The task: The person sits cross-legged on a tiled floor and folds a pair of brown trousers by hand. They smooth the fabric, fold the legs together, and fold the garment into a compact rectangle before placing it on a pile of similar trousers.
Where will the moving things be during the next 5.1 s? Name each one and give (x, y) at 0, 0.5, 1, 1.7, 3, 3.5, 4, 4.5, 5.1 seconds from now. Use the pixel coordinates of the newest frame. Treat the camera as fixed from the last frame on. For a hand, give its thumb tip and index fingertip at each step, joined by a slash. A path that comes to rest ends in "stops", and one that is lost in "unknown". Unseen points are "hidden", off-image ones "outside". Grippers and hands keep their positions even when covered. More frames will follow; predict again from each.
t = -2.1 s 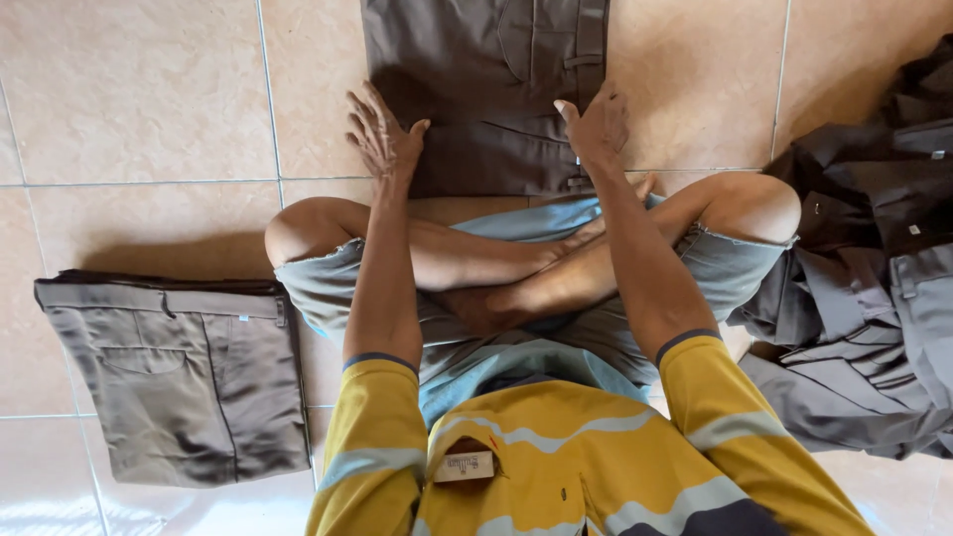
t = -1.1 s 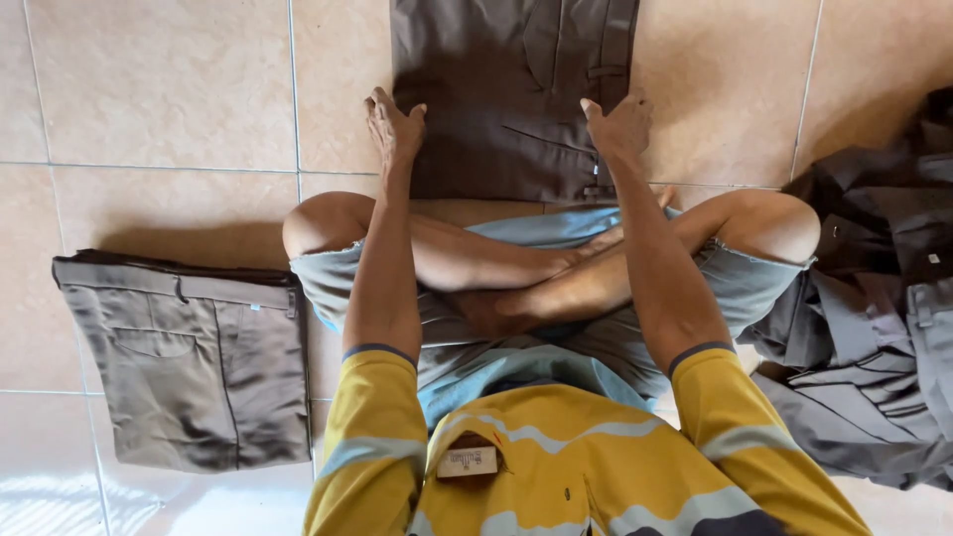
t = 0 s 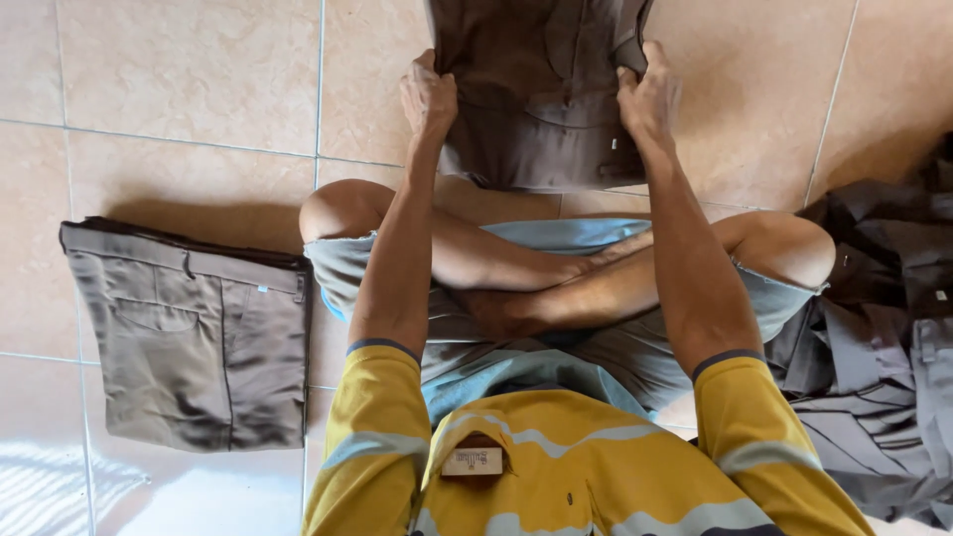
brown trousers: (536, 74) (425, 23) (167, 194) (143, 388) (206, 347) stops
left hand: (438, 86)/(438, 80) (292, 42)/(281, 50) (20, 293)/(13, 339) (142, 478)/(147, 470) (259, 168)/(178, 163) (824, 61)/outside outside outside outside
right hand: (625, 68)/(637, 51) outside (213, 33)/outside (153, 274)/(128, 250) (454, 54)/outside (951, 150)/outside outside outside outside

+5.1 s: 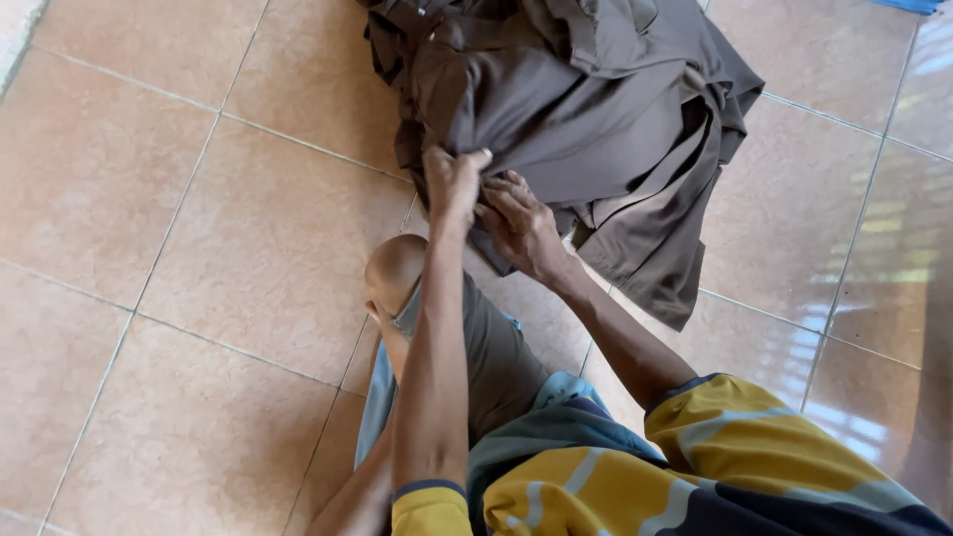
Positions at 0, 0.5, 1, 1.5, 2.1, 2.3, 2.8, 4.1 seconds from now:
brown trousers: (543, 127) (366, 159) outside (232, 401) (239, 425) (208, 482) (226, 473) (224, 466)
left hand: (493, 145)/(467, 142) (229, 148)/(156, 154) outside (244, 475)/(244, 465) (224, 404)/(191, 399) (180, 482)/(126, 522) (296, 439)/(254, 451) (318, 435)/(290, 444)
right hand: (473, 204)/(475, 200) (425, 179)/(470, 80) (103, 282)/(98, 266) (310, 412)/(325, 385) (310, 453)/(316, 427) (294, 472)/(315, 453) (326, 455)/(331, 431) (289, 395)/(257, 371)

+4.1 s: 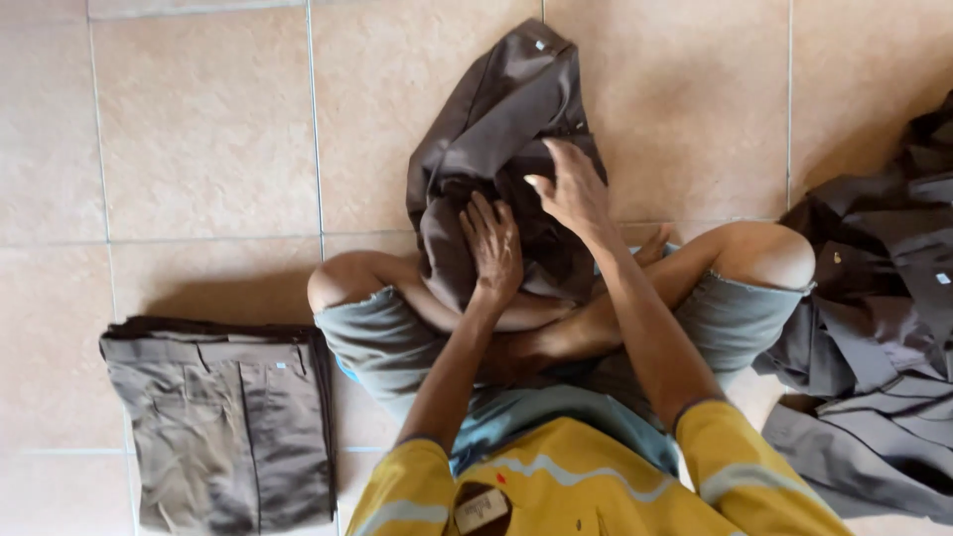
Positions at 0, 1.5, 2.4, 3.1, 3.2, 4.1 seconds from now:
brown trousers: (499, 164) (456, 201) (471, 197) (507, 217) (509, 212) (504, 195)
left hand: (506, 224)/(495, 204) (544, 195)/(520, 135) (376, 148)/(391, 165) (554, 127)/(550, 120) (550, 117)/(545, 113) (505, 103)/(503, 90)
right hand: (533, 179)/(546, 138) (541, 184)/(532, 169) (567, 207)/(587, 151) (554, 221)/(551, 156) (560, 218)/(550, 165) (574, 211)/(586, 219)

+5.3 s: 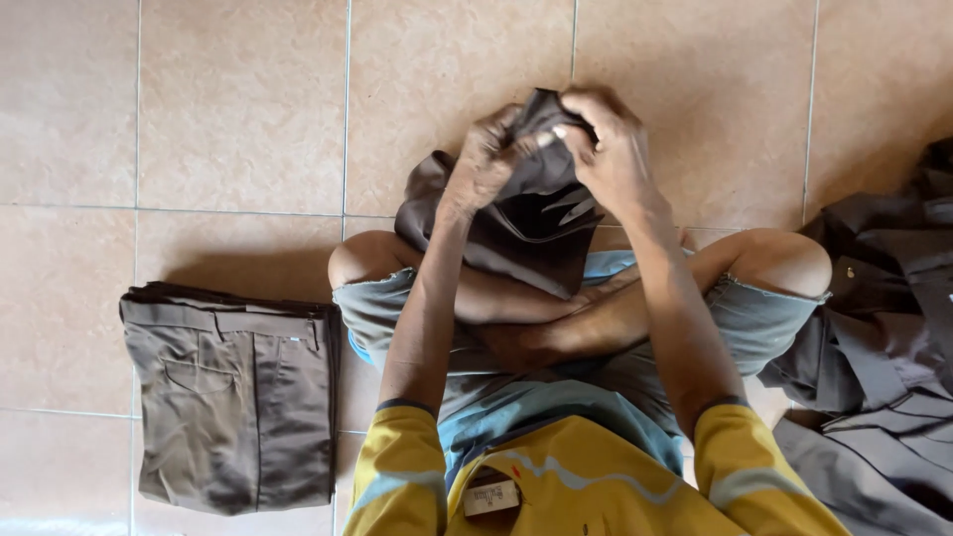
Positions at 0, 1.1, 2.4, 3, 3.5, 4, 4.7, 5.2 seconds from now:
brown trousers: (514, 201) (502, 174) (579, 137) (584, 127) (590, 142) (573, 142) (458, 139) (425, 77)
left hand: (550, 139)/(556, 121) (310, 158)/(310, 172) (335, 171)/(329, 178) (331, 172)/(327, 181) (327, 176)/(319, 189) (467, 178)/(473, 178) (318, 80)/(328, 47) (277, 84)/(275, 55)
right hand: (568, 126)/(563, 102) (536, 247)/(517, 199) (568, 177)/(544, 158) (559, 160)/(556, 155) (602, 189)/(599, 187) (573, 162)/(577, 162) (588, 192)/(631, 184) (758, 77)/(724, 58)

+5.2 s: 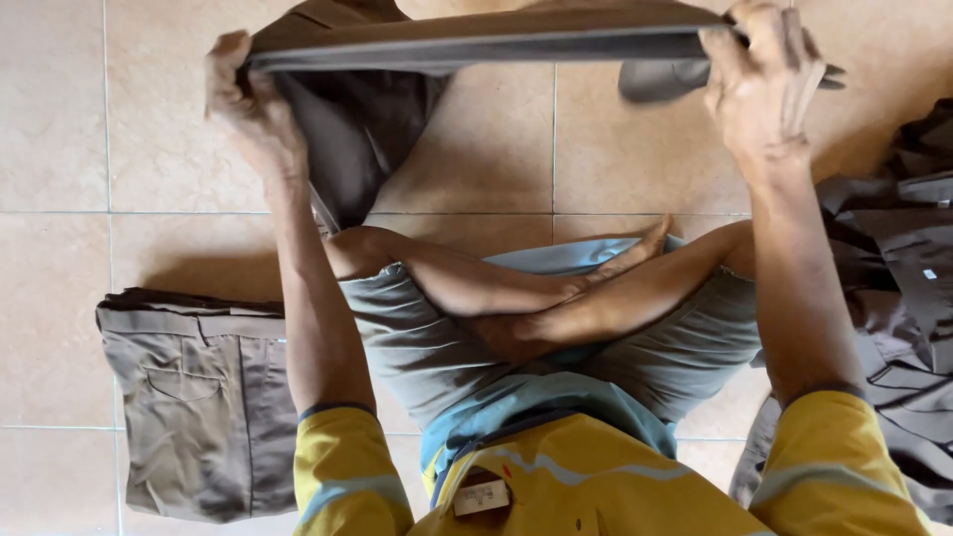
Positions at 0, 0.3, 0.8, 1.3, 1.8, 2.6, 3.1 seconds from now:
brown trousers: (410, 67) (502, 121) (491, 131) (439, 135) (441, 131) (437, 137) (443, 141)
left hand: (257, 77)/(253, 46) (301, 191)/(314, 186) (437, 193)/(425, 167) (401, 201)/(373, 166) (457, 217)/(461, 211) stops
right hand: (741, 61)/(708, 43) (599, 177)/(598, 177) (576, 215)/(578, 198) (599, 167)/(616, 160) (618, 153)/(621, 142) (595, 159)/(609, 160) (602, 157)/(624, 157)

